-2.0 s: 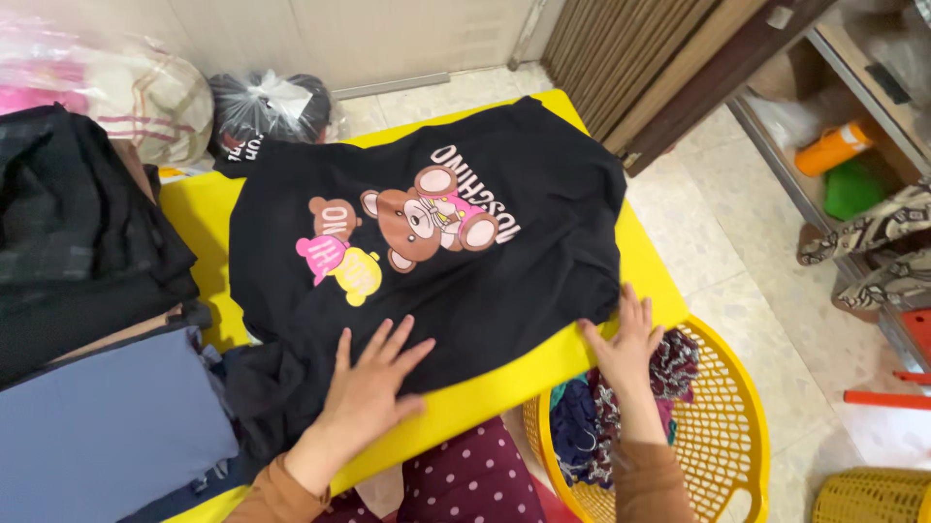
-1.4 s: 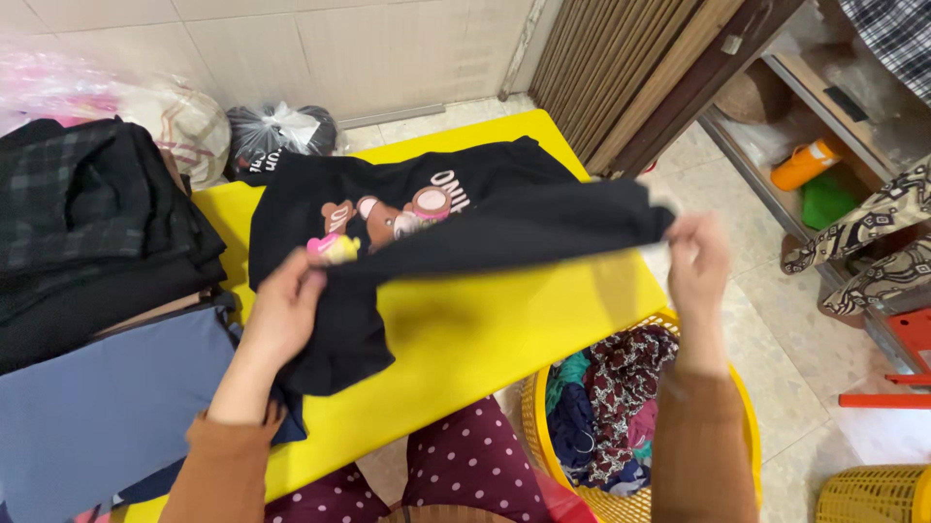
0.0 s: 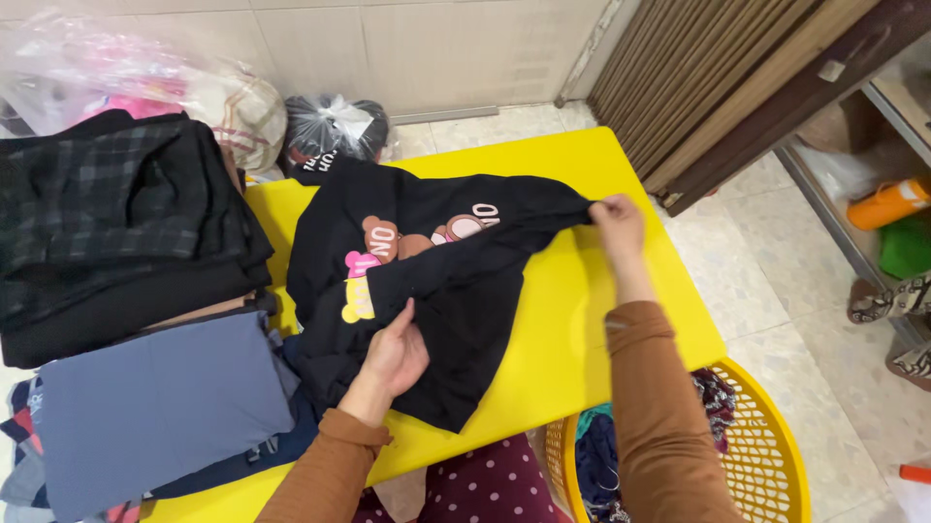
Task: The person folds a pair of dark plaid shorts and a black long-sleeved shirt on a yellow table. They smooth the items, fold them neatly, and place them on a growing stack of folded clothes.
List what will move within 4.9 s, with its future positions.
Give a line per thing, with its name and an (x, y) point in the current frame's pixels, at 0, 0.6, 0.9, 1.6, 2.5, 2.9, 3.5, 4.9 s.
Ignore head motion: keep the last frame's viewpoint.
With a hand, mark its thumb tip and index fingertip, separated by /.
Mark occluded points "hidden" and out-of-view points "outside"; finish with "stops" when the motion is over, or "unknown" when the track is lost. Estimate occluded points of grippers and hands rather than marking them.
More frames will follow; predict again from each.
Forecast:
black shirt with teddy bear print: (429, 276) (427, 271) (428, 278) (469, 287) (468, 293) (469, 289) (466, 272) (465, 269)
left hand: (410, 300)/(442, 292) (414, 297)/(446, 287) (408, 307)/(429, 301) (532, 354)/(539, 325) (410, 263)/(387, 226) (408, 259)/(371, 223) (389, 225)/(362, 190) (437, 423)/(438, 383)
right hand: (593, 203)/(597, 202) (572, 206)/(591, 184) (582, 187)/(590, 189) (661, 295)/(685, 274) (624, 221)/(635, 240) (644, 166)/(675, 145) (532, 217)/(552, 186) (662, 312)/(666, 313)

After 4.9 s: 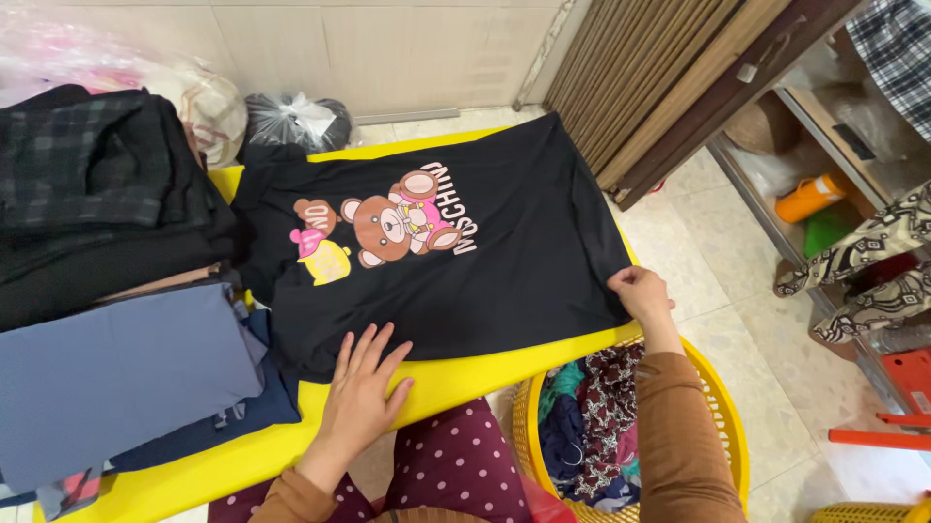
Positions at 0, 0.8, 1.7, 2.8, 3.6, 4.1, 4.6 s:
black shirt with teddy bear print: (429, 244) (416, 252) (402, 255) (408, 274) stops
left hand: (408, 381)/(407, 343) (422, 407)/(424, 397) (334, 417)/(313, 385) (206, 381)/(206, 373) (270, 415)/(227, 369) (202, 422)/(176, 374) (293, 460)/(238, 398)
right hand: (611, 279)/(615, 281) (428, 374)/(423, 336) (362, 355)/(349, 326) (373, 376)/(364, 327) (329, 442)/(315, 395) (328, 474)/(325, 412) outside/(324, 481)

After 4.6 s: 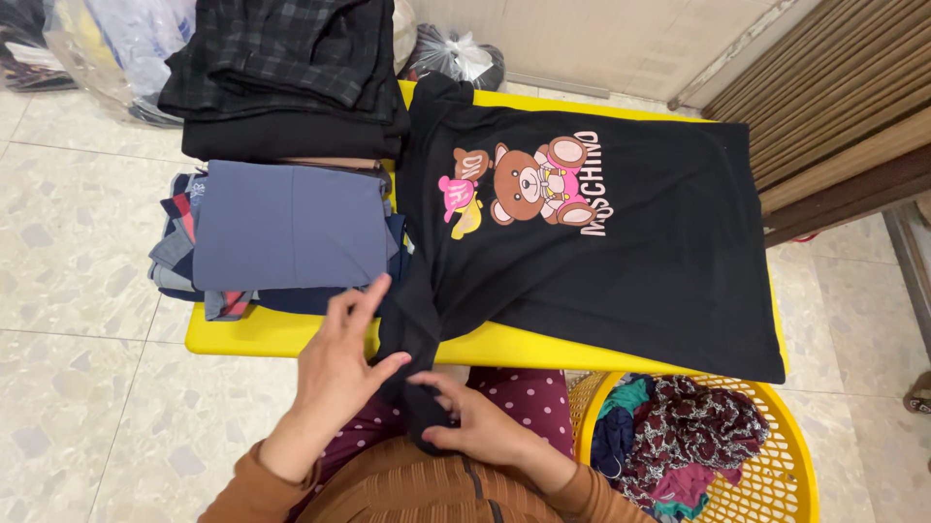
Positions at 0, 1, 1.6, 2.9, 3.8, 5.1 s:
black shirt with teddy bear print: (556, 225) (564, 236) (561, 232) (558, 226) (585, 225) (569, 232)
left hand: (400, 354)/(379, 281) (397, 347)/(377, 306) (301, 264)/(300, 248) (377, 207)/(379, 213) (425, 251)/(392, 196) (428, 294)/(434, 276)
right hand: (428, 438)/(411, 384) (519, 480)/(500, 479) (516, 453)/(498, 444) (472, 265)/(477, 251) (506, 285)/(511, 279) (867, 372)/(868, 372)

